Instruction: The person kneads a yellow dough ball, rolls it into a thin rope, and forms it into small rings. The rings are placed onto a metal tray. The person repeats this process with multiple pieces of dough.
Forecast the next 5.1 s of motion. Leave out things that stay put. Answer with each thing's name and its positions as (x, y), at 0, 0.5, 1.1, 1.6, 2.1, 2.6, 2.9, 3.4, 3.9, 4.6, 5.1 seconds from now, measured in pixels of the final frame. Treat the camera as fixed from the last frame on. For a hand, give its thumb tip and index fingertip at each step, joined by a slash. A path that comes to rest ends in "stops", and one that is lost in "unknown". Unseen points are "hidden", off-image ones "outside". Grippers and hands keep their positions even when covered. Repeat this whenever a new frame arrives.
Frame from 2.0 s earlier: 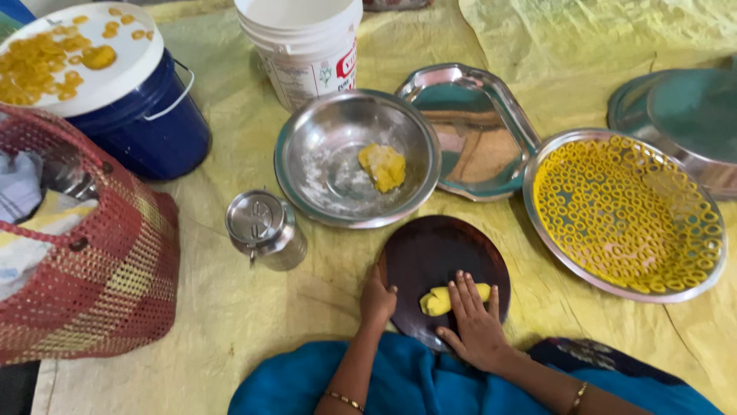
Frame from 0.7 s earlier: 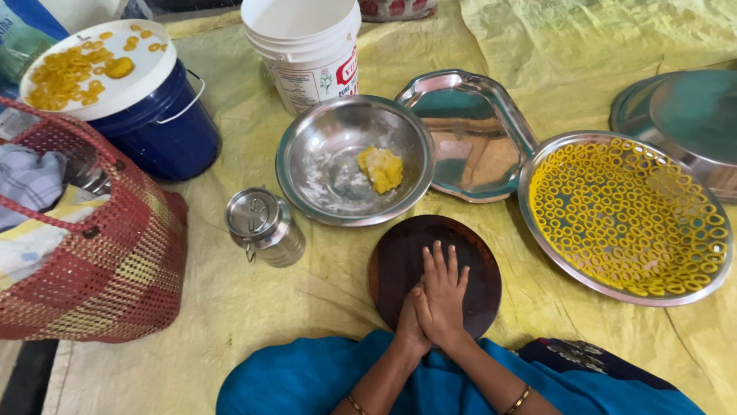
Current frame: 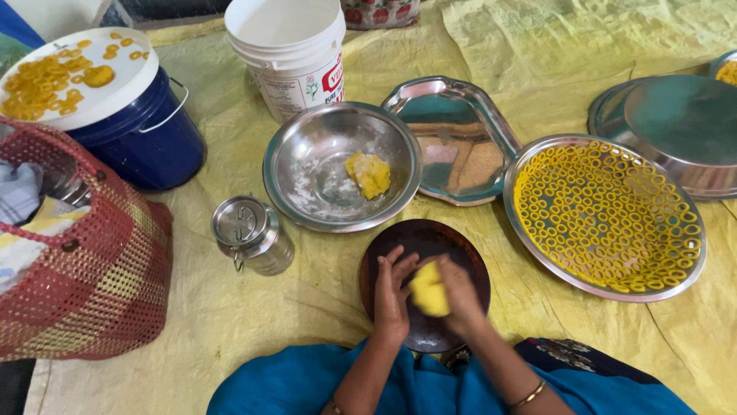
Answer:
large yellow dough lump: (430, 289) (392, 303) (388, 303) (389, 310) (416, 303) (447, 297) (420, 304) (426, 297) (416, 310) (409, 306) (416, 299)
left hand: (378, 256)/(400, 243) (361, 262)/(394, 254) (359, 262)/(379, 236) (365, 257)/(396, 236) (386, 266)/(408, 231) (423, 284)/(444, 256) (393, 278)/(419, 245) (434, 282)/(443, 285) (432, 289)/(437, 298) (420, 269)/(426, 282) (425, 283)/(429, 275)
right hand: (445, 258)/(423, 264) (409, 316)/(404, 273) (412, 311)/(407, 267) (405, 311)/(408, 272) (435, 305)/(431, 258) (473, 278)/(467, 237) (444, 299)/(442, 254) (448, 255)/(436, 240) (433, 305)/(418, 282) (437, 272)/(435, 252) (448, 282)/(442, 247)

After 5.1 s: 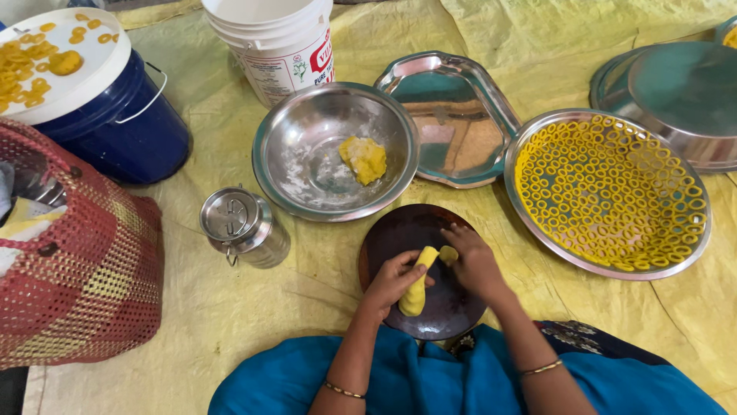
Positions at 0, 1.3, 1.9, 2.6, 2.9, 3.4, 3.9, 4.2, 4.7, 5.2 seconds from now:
large yellow dough lump: (417, 284) (406, 270) (415, 294) (401, 278) (418, 269) (425, 270) (441, 279) (432, 276) (411, 283) (403, 292)
left hand: (425, 268)/(429, 259) (406, 254)/(405, 245) (424, 278)/(435, 261) (387, 244)/(395, 244) (404, 255)/(398, 235) (395, 248)/(417, 228) (410, 264)/(437, 238) (410, 268)/(425, 243) (414, 260)/(429, 273) (418, 270)/(425, 277)
right hand: (448, 266)/(442, 231) (430, 269)/(427, 249) (430, 290)/(417, 274) (434, 249)/(434, 226) (433, 243)/(429, 222) (444, 249)/(426, 226) (472, 250)/(457, 222) (454, 248)/(453, 220) (440, 270)/(425, 240) (424, 279)/(416, 260)

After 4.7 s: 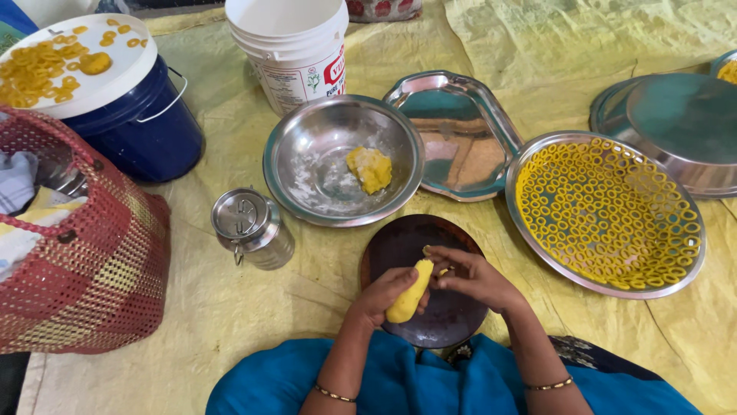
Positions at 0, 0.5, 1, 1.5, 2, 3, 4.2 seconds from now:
large yellow dough lump: (410, 293) (403, 302) (393, 271) (404, 273) (407, 284) (398, 260) (401, 264)
left hand: (415, 270)/(428, 285) (418, 280)/(424, 288) (388, 253)/(391, 254) (407, 262)/(418, 261) (417, 269)/(426, 259) (399, 256)/(399, 246) (406, 260)/(406, 250)
right hand: (439, 281)/(426, 251) (424, 289)/(417, 270) (442, 257)/(443, 238) (431, 265)/(429, 245) (423, 280)/(417, 261) (427, 258)/(424, 243) (416, 266)/(417, 250)

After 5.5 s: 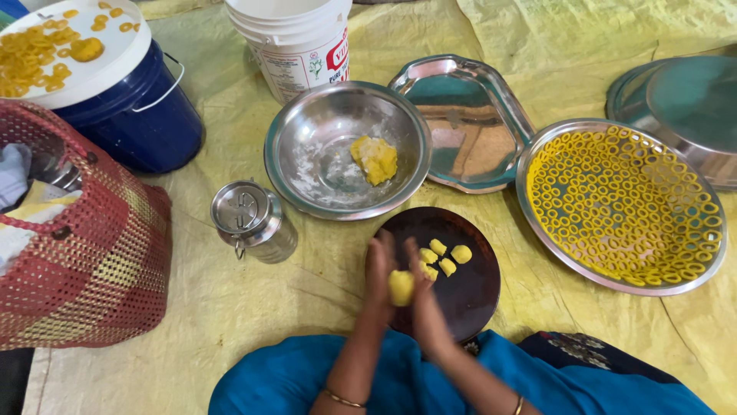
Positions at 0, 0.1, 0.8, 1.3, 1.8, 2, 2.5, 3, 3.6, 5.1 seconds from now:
large yellow dough lump: (401, 287) (385, 296) (450, 284) (421, 289) (391, 298) (450, 286) (392, 289) (430, 287) (414, 289) (413, 295)
left hand: (368, 242)/(385, 233) (361, 239)/(371, 215) (432, 297)/(437, 240) (393, 276)/(410, 219) (364, 252)/(395, 215) (448, 301)/(447, 236) (366, 245)/(403, 226) (435, 267)/(446, 265) (431, 267)/(437, 277) (431, 270)/(435, 285)
right hand: (430, 280)/(414, 247) (410, 297)/(403, 255) (486, 260)/(464, 228) (440, 284)/(430, 249) (406, 299)/(410, 260) (478, 261)/(461, 229) (403, 304)/(418, 259) (456, 246)/(447, 224) (436, 280)/(427, 259) (434, 283)/(428, 266)

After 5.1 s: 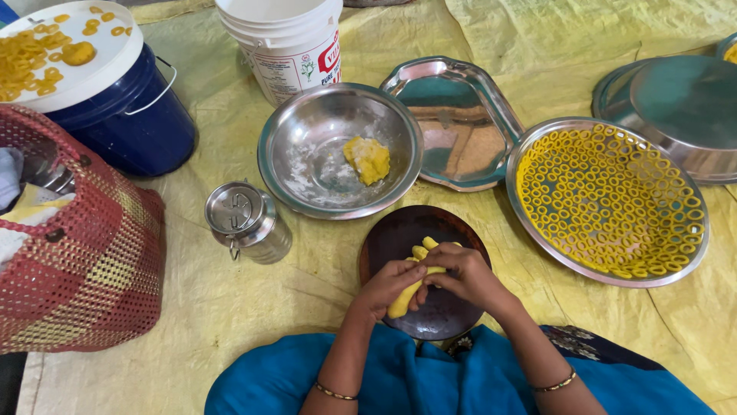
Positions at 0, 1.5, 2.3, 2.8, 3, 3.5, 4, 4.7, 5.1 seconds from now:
large yellow dough lump: (408, 293) (418, 279) (397, 256) (413, 254) (419, 260) (396, 247) (404, 248) (419, 255) (392, 241)
left hand: (424, 268)/(429, 283) (420, 263)/(428, 255) (404, 250)/(401, 241) (417, 261)/(417, 244) (419, 266)/(421, 247) (399, 248)/(399, 234) (400, 248)/(402, 237) (415, 258)/(418, 248) (383, 239)/(387, 230)
right hand: (428, 280)/(422, 264) (434, 280)/(424, 250) (453, 253)/(452, 234) (441, 249)/(436, 238) (429, 268)/(424, 248) (450, 241)/(443, 231) (437, 258)/(427, 239) (426, 264)/(421, 248) (466, 234)/(462, 222)

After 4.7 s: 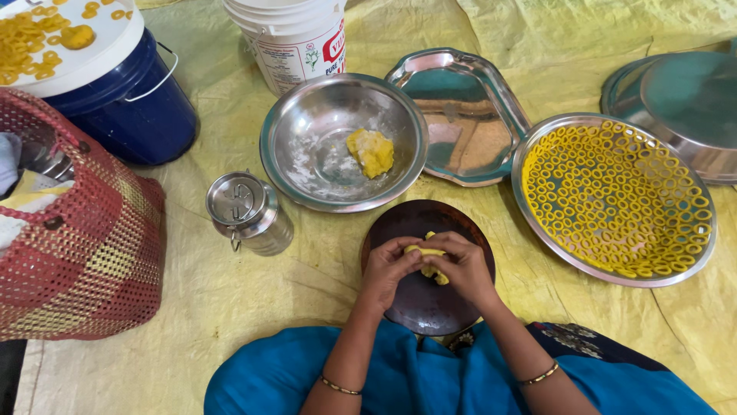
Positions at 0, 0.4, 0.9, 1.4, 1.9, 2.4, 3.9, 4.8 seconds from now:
large yellow dough lump: (421, 250) (394, 235) (415, 243) (409, 244) (425, 254) (414, 245) (420, 250) (421, 247)
left hand: (417, 253)/(420, 243) (385, 233)/(389, 224) (413, 250)/(413, 231) (410, 244)/(401, 228) (424, 253)/(428, 244) (405, 243)/(410, 234) (426, 253)/(425, 236) (417, 246)/(417, 237)
right hand: (428, 260)/(424, 243) (469, 229)/(465, 218) (427, 266)/(430, 236) (423, 269)/(430, 228) (425, 265)/(421, 241) (446, 244)/(444, 229) (430, 261)/(421, 238) (428, 257)/(428, 236)

